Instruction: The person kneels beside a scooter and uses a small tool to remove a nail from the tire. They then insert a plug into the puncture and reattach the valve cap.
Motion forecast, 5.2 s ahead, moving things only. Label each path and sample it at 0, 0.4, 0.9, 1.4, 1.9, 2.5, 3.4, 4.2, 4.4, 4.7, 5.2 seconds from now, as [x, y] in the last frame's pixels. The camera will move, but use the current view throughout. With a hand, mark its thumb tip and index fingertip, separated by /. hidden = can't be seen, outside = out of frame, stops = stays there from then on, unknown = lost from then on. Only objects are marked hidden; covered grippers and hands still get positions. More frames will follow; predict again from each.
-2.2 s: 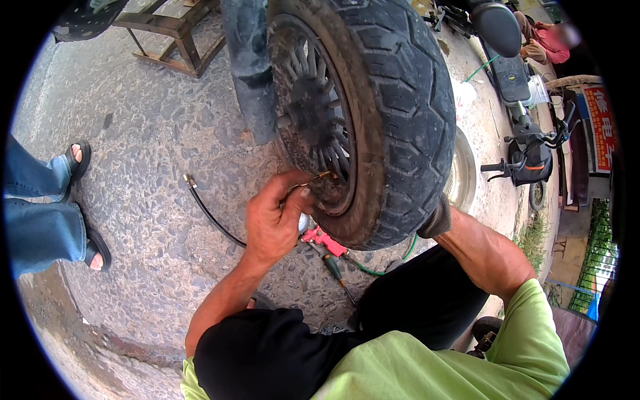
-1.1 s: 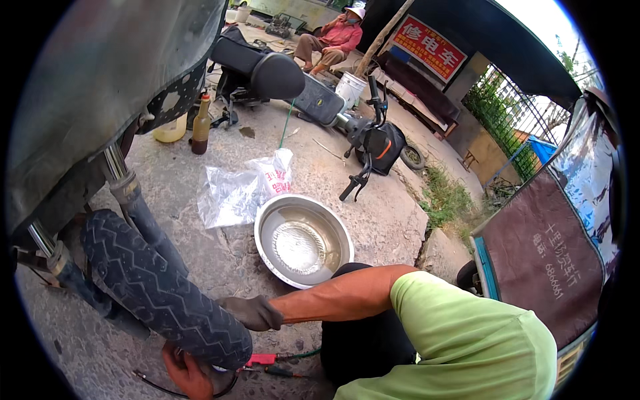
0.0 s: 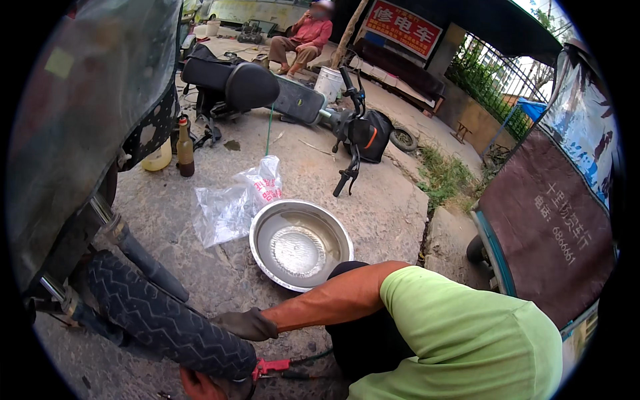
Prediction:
scooter wheel with black tire: [170, 318] [171, 316] [172, 318] [179, 302] [179, 303] [185, 295] [178, 303] [184, 295] [185, 293] [186, 292] [180, 306]
left hand: [197, 365]/[188, 361] [200, 365]/[190, 360] [201, 365]/[186, 357] [204, 362]/[198, 355] [207, 360]/[201, 354] [205, 359]/[200, 354] [206, 361]/[199, 354] [205, 358]/[195, 350] [206, 358]/[196, 349] [203, 359]/[195, 351] [200, 362]/[195, 357]
right hand: [212, 334]/[203, 332] [212, 330]/[204, 331] [218, 331]/[208, 329] [222, 335]/[209, 331] [221, 333]/[201, 325] [230, 330]/[209, 326] [227, 336]/[206, 330] [231, 334]/[216, 333] [235, 333]/[220, 333] [242, 332]/[229, 336] [235, 333]/[222, 328]

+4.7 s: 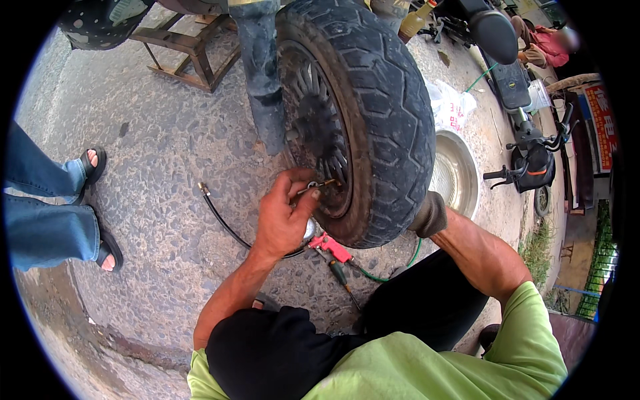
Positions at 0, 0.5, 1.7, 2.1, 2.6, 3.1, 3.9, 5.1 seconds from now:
small metal valve core tool: [311, 186] [302, 190] [313, 190] [313, 189] [313, 189] [312, 191] [316, 190] [326, 185]
scooter wheel with black tire: [355, 121] [322, 128] hidden [355, 121] [357, 121] [357, 121] [358, 121] [362, 120]
left hand: [311, 191]/[310, 177] [306, 192]/[306, 183] [319, 193]/[310, 195] [318, 196]/[316, 190] [317, 194]/[313, 191] [320, 195]/[317, 184] [321, 195]/[319, 184] [319, 188]/[313, 188]
right hand: [370, 201]/[351, 192] [350, 193]/[338, 179] unknown

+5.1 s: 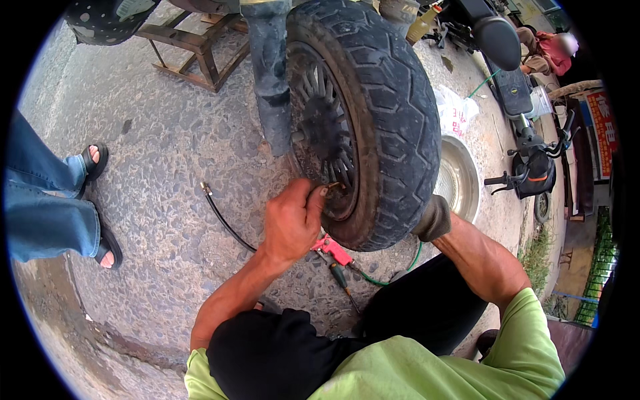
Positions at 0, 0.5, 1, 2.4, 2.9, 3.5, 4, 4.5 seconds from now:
small metal valve core tool: [324, 189] [322, 190] [319, 192] [314, 194] [314, 194] [312, 194] [284, 196] [244, 222]
left hand: [317, 192]/[311, 193] [319, 196]/[316, 188] [318, 189]/[320, 204] [321, 201]/[311, 192] [322, 201]/[313, 190] [317, 200]/[313, 189] [285, 204]/[280, 195] [207, 201]/[196, 204]

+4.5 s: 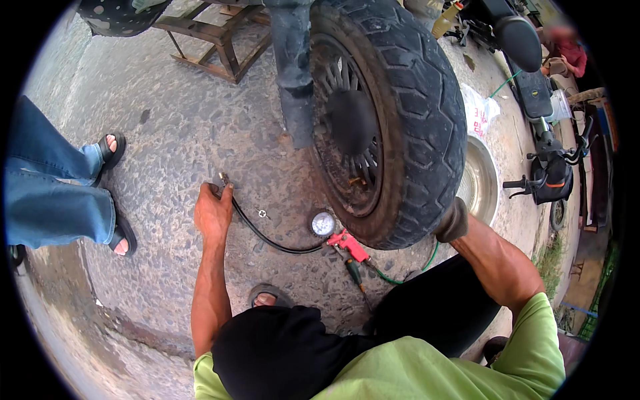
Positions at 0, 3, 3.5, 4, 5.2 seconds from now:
left hand: [226, 191]/[215, 194] [331, 193]/[325, 189] [336, 190]/[326, 186] [330, 190]/[323, 185] [329, 192]/[318, 187]

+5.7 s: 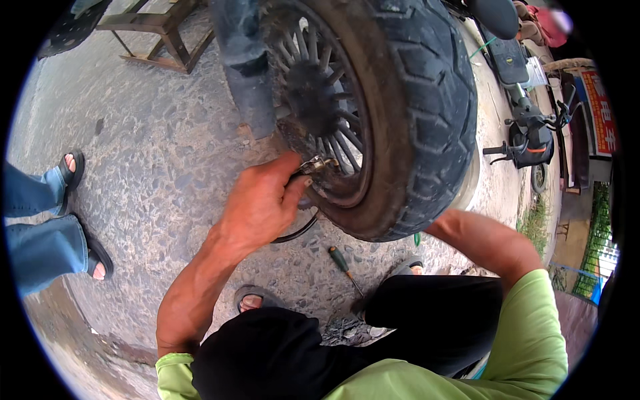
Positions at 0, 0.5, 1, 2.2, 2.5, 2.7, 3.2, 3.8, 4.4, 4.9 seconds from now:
red tire inflator with gauge and hose: [305, 226] [313, 229] [315, 234] [332, 246] [343, 253] [352, 255] [339, 246] [319, 221] [315, 215] [318, 222]
scooter wheel with black tire: [368, 108] [368, 108] [368, 108] [369, 93] [368, 91] [366, 88] [364, 91] [371, 90] [367, 99] [370, 101]
left hand: [301, 179]/[294, 172] [306, 175]/[295, 171] [300, 176]/[302, 154] [322, 178]/[308, 170] [325, 176]/[313, 165] [325, 181]/[310, 171] [309, 179]/[301, 169] [310, 182]/[298, 177] [311, 179]/[304, 169] [314, 177]/[301, 180]
right hand: [336, 251]/[340, 235] [342, 225]/[341, 204] [348, 213]/[340, 191] [415, 190]/[392, 172] [418, 176]/[393, 161] [425, 181]/[399, 166] [412, 173]/[387, 162] [399, 190]/[377, 178] [385, 190]/[366, 181] [383, 192]/[364, 185]

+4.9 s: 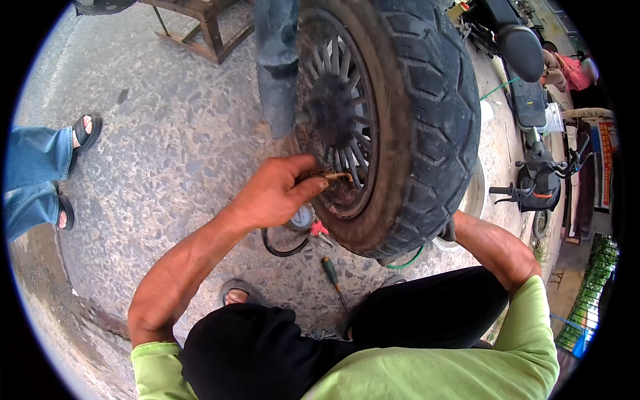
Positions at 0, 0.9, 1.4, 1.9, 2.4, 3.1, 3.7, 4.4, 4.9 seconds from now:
left hand: [322, 185]/[309, 186] [325, 185]/[320, 178] [324, 186]/[321, 177] [325, 186]/[316, 180] [323, 184]/[321, 177] [324, 184]/[321, 177] [324, 185]/[317, 178] [305, 187]/[304, 188] [209, 193]/[203, 184]
right hand: [385, 212]/[368, 202] [366, 210]/[346, 207] [356, 185]/[331, 190] [356, 179]/[327, 187] [358, 174]/[326, 183] [332, 226]/[323, 201] [357, 211]/[345, 189] [409, 186]/[393, 168] [387, 196]/[375, 165]

